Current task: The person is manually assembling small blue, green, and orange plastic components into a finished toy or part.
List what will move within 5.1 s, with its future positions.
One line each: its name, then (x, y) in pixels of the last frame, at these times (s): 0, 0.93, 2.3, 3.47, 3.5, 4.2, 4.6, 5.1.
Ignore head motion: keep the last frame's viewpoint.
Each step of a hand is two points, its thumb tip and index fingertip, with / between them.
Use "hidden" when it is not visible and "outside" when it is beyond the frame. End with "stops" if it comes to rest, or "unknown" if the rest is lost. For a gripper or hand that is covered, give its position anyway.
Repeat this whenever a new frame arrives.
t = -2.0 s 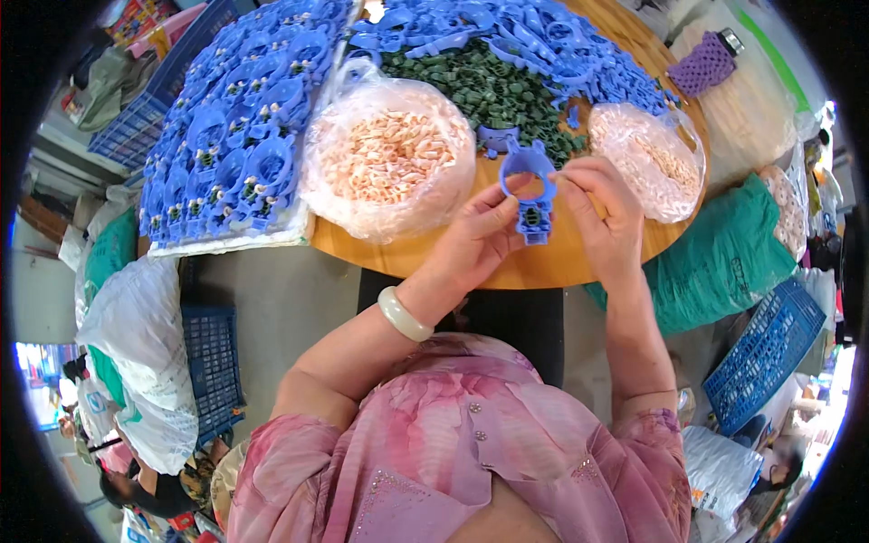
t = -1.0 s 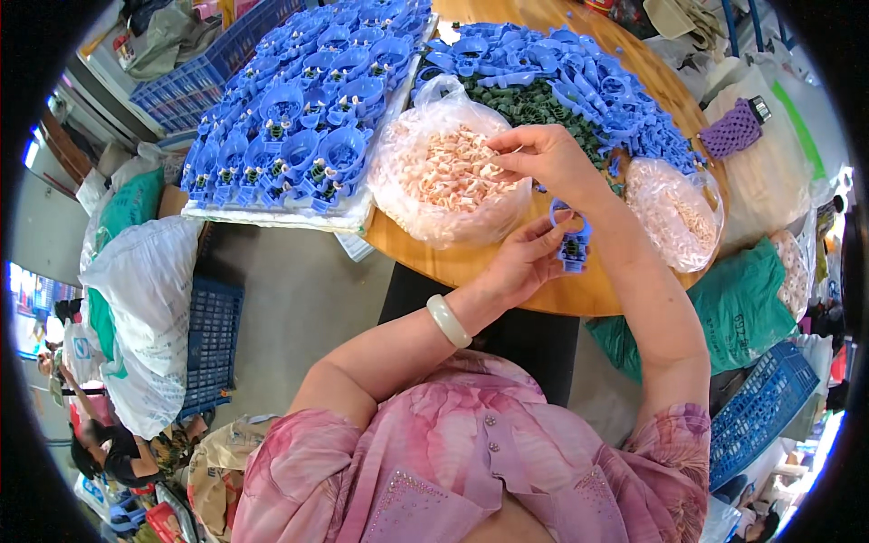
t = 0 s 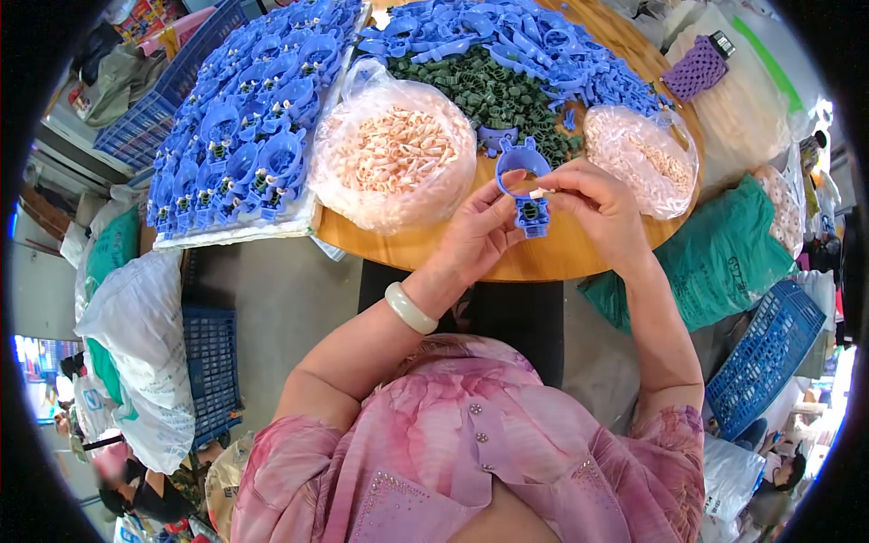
blue ring-shaped toy shell with green insert: (525, 187) (520, 191) (524, 200) (516, 199) (516, 197) (512, 192) (514, 194) (504, 190)
small peach plastic piece: (538, 193) (530, 213) (530, 226) (522, 222) (522, 219) (515, 215) (516, 216) hidden
left hand: (507, 195)/(522, 175) (522, 222)/(516, 172) (529, 236)/(515, 178) (519, 224)/(516, 180) (519, 224)/(516, 180) (508, 214)/(513, 177) stops
right hand: (553, 195)/(546, 184) (536, 212)/(542, 207) (546, 227)/(547, 220) (588, 164)/(585, 161) (595, 154)/(592, 151) (602, 125)/(597, 121) (645, 154)/(642, 144) (643, 164)/(642, 154)

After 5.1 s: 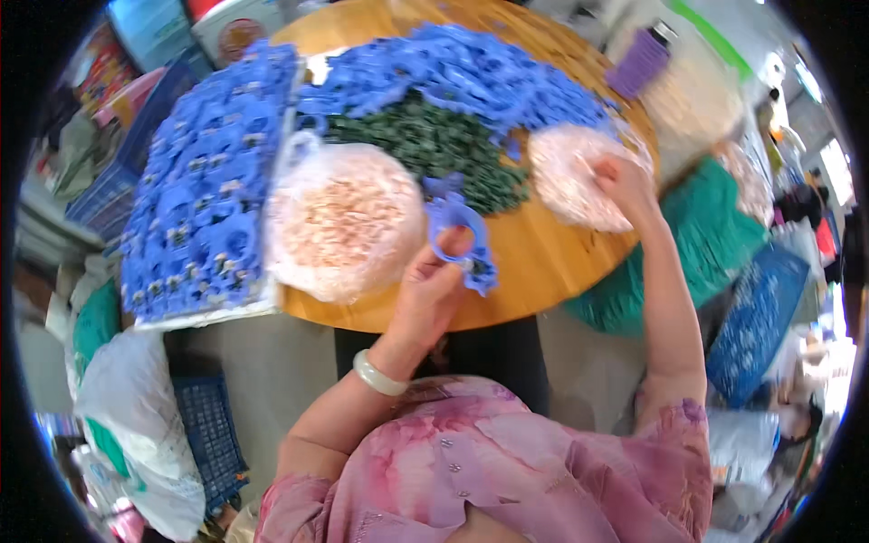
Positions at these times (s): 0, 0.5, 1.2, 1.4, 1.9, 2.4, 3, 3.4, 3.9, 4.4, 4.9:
blue ring-shaped toy shell with green insert: (462, 242) (480, 242) (471, 241) (472, 240) (475, 246) (477, 249) (480, 251) (486, 249) (511, 247) (514, 252) (507, 285)
small peach plastic piece: hidden hidden (475, 263) (478, 263) (484, 269) (488, 274) (488, 275) (484, 274) (492, 258) hidden hidden
small peach plastic piece: hidden hidden (519, 244) (510, 245) (500, 251) (490, 252) (494, 257) (500, 265) (514, 268) hidden hidden
left hand: (464, 265)/(467, 229) (474, 264)/(479, 229) (465, 264)/(468, 224) (469, 264)/(470, 224) (482, 278)/(471, 225) (487, 282)/(470, 230) (488, 285)/(473, 233) (479, 275)/(486, 236) (485, 283)/(474, 237) (503, 316)/(536, 290) (485, 279)/(489, 249)
right hand: (602, 182)/(600, 171) (615, 183)/(606, 173) (532, 243)/(524, 232) (526, 247)/(524, 240) (510, 252)/(519, 248) (499, 257)/(508, 254) (508, 262)/(508, 257) (522, 256)/(519, 250) (533, 230)/(520, 226) (540, 248)/(526, 254) (525, 267)/(522, 261)

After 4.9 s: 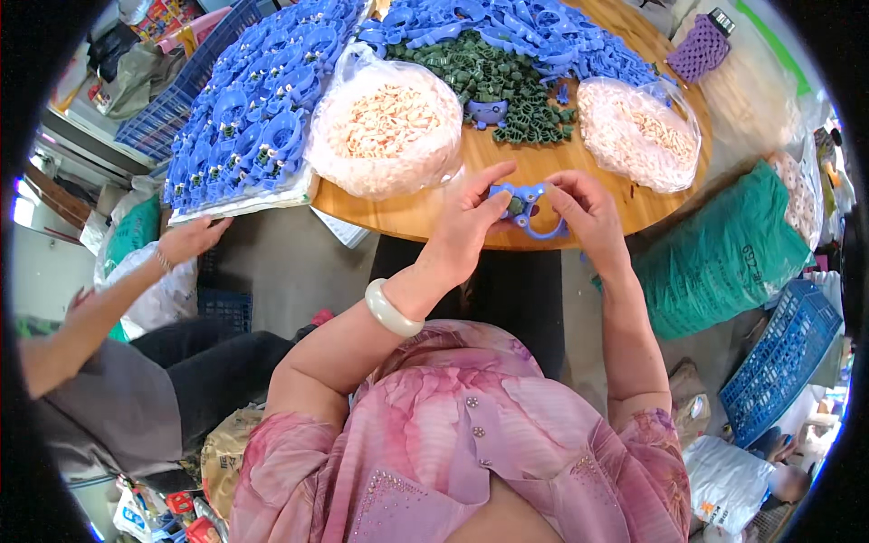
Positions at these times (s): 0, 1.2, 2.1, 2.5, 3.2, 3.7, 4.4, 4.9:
blue ring-shaped toy shell with green insert: (531, 208) (540, 195) (517, 176) (519, 172) (515, 172) (516, 171) (515, 178) (519, 186)
small blue plastic limb piece: (562, 94) (562, 94) (562, 94) (564, 123) (564, 185) (572, 170) (519, 163) (522, 165)
left hand: (508, 194)/(517, 170) (515, 183)/(533, 169) (488, 167)/(505, 158) (488, 164)/(506, 153) (484, 164)/(502, 152) (482, 163)/(500, 152) (491, 165)/(507, 156) (497, 169)/(513, 161)
right hand: (551, 192)/(549, 189) (552, 173)/(547, 174) (579, 114)/(574, 103) (566, 104)/(571, 99) (573, 182)/(567, 176) (577, 182)/(574, 164) (533, 174)/(519, 146) (535, 174)/(524, 150)

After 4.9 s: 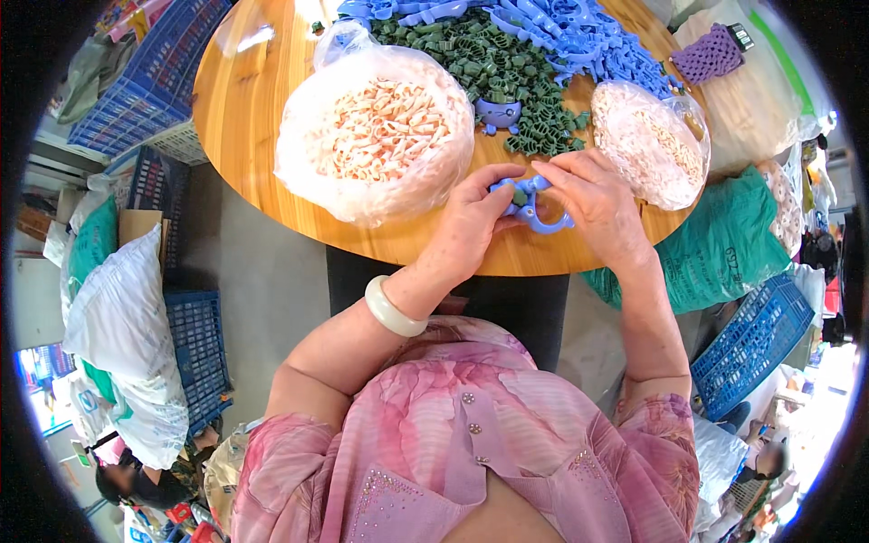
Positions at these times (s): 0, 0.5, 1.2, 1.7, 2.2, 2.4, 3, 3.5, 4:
small blue plastic limb piece: hidden hidden hidden (575, 85) (585, 175) (579, 189) (575, 223) (549, 207) (546, 206)
right hand: (553, 195)/(545, 168) (555, 200)/(545, 166) (575, 106)/(566, 91) (585, 96)/(587, 90) (599, 186)/(597, 168) (596, 206)/(592, 190) (586, 230)/(585, 214) (550, 223)/(557, 197) (545, 224)/(551, 196)

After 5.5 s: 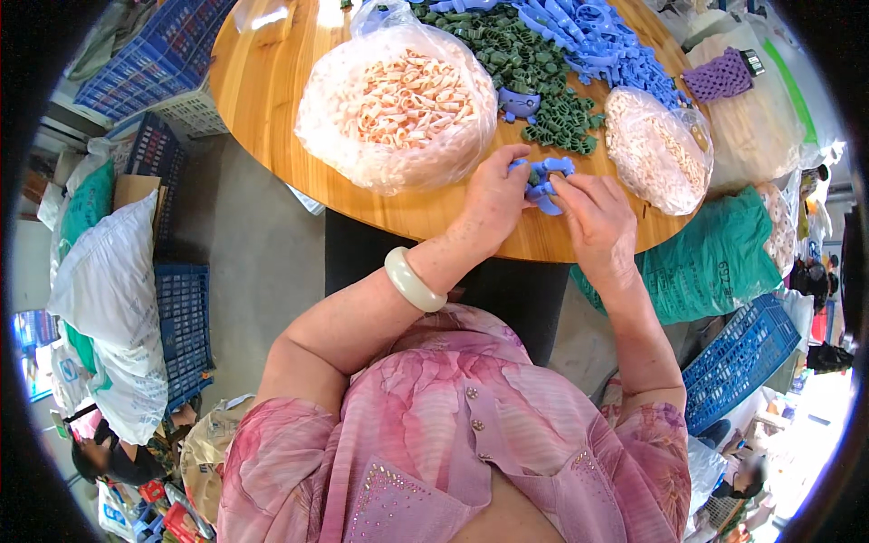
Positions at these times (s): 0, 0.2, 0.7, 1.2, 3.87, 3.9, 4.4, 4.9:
blue ring-shaped toy shell with green insert: (543, 182) (543, 183) (544, 181) (542, 180) (574, 163) (569, 163) (573, 223) (541, 230)
left hand: (527, 165)/(529, 153) (526, 165)/(529, 153) (527, 164)/(531, 153) (528, 161)/(530, 151) (512, 191)/(514, 138) (503, 195)/(503, 139) (462, 321)/(470, 255) (409, 329)/(388, 275)
right hand: (565, 199)/(559, 183) (560, 200)/(558, 184) (563, 203)/(564, 185) (559, 200)/(561, 186) (601, 171)/(587, 136) (597, 173)/(583, 135) (597, 228)/(595, 161) (568, 252)/(582, 228)

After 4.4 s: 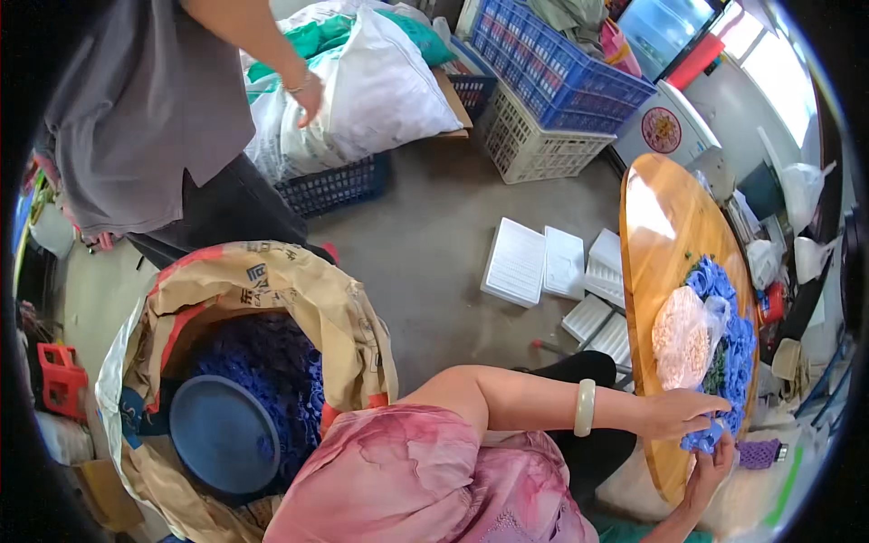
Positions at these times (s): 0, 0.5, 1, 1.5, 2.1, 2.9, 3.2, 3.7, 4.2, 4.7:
blue ring-shaped toy shell with green insert: (703, 437) (709, 426) (700, 380) (668, 268) (661, 271) (670, 275) stops
empty blue ring-shaped toy shell: hidden hidden hidden hidden hidden (730, 399) (700, 421) (691, 407) stops
left hand: (705, 426)/(726, 408) (701, 414)/(724, 394) (689, 369)/(712, 351) (656, 273)/(668, 250) (639, 284)/(658, 253) (693, 399)/(715, 384) (688, 429)/(703, 405) (690, 405)/(692, 406) stops
right hand: (702, 448)/(720, 423) (702, 443)/(719, 434) (702, 412)/(722, 394) (691, 430)/(700, 417) (688, 430)/(695, 421) (728, 409)/(725, 413) (713, 417)/(705, 421) (711, 427)/(706, 421) (684, 433)/(690, 430) (680, 444)/(685, 440)

